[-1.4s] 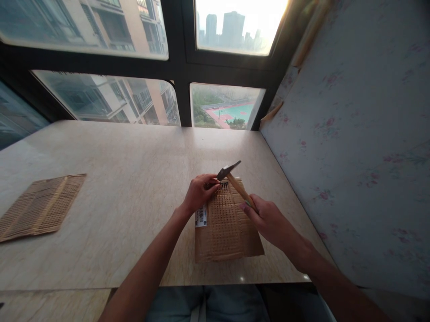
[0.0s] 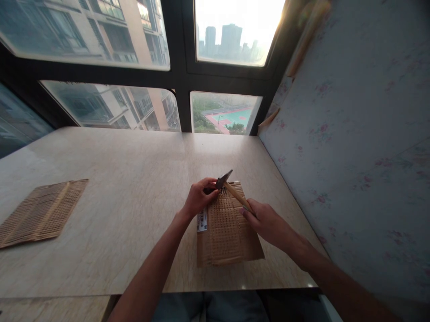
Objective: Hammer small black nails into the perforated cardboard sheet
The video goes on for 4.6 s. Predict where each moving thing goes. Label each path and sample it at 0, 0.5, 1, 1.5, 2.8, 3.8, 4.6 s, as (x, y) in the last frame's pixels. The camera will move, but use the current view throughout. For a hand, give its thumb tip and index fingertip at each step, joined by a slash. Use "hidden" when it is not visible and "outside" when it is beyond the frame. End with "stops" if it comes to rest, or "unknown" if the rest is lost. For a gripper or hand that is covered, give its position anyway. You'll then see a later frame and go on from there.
wooden-handled hammer: (239, 197) (245, 194) (259, 214) (227, 237) (226, 193) (247, 189) (247, 189)
small black nail: hidden hidden hidden hidden (176, 200) (217, 186) (215, 184)
left hand: (220, 191)/(219, 184) (219, 190)/(219, 179) (145, 211)/(147, 202) outside (172, 204)/(177, 199) (216, 187)/(223, 184) (216, 186)/(222, 177)
right hand: (242, 208)/(247, 216) (246, 208)/(254, 218) (254, 231)/(261, 243) (221, 269)/(237, 273) (221, 201)/(226, 209) (241, 199)/(247, 207) (241, 198)/(248, 206)

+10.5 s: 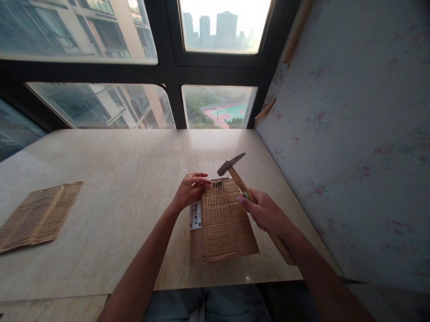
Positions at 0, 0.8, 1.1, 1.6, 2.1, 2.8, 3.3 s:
wooden-handled hammer: (243, 186) (241, 188) (237, 190) (233, 192) (233, 188) stops
right hand: (237, 198)/(243, 204) (237, 197)/(243, 207) (235, 201)/(242, 212) (233, 203)/(235, 211) (233, 201)/(238, 209) (233, 202)/(235, 208) (235, 200)/(240, 209)

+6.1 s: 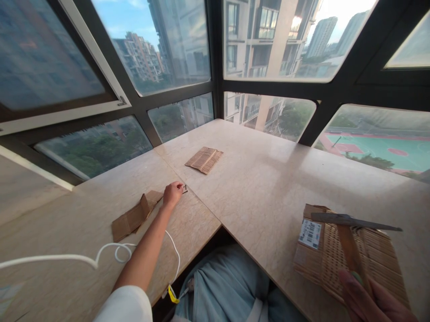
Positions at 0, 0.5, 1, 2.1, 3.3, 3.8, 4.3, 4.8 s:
wooden-handled hammer: hidden hidden (353, 257) outside outside outside outside (415, 255)
small black nail: (182, 186) (179, 185) (219, 173) (340, 207) (336, 211) stops
left hand: (181, 188)/(183, 186) (180, 184)/(181, 186) (222, 175)/(219, 172) (341, 209)/(345, 207) (335, 211)/(339, 213) (334, 211)/(339, 215) stops

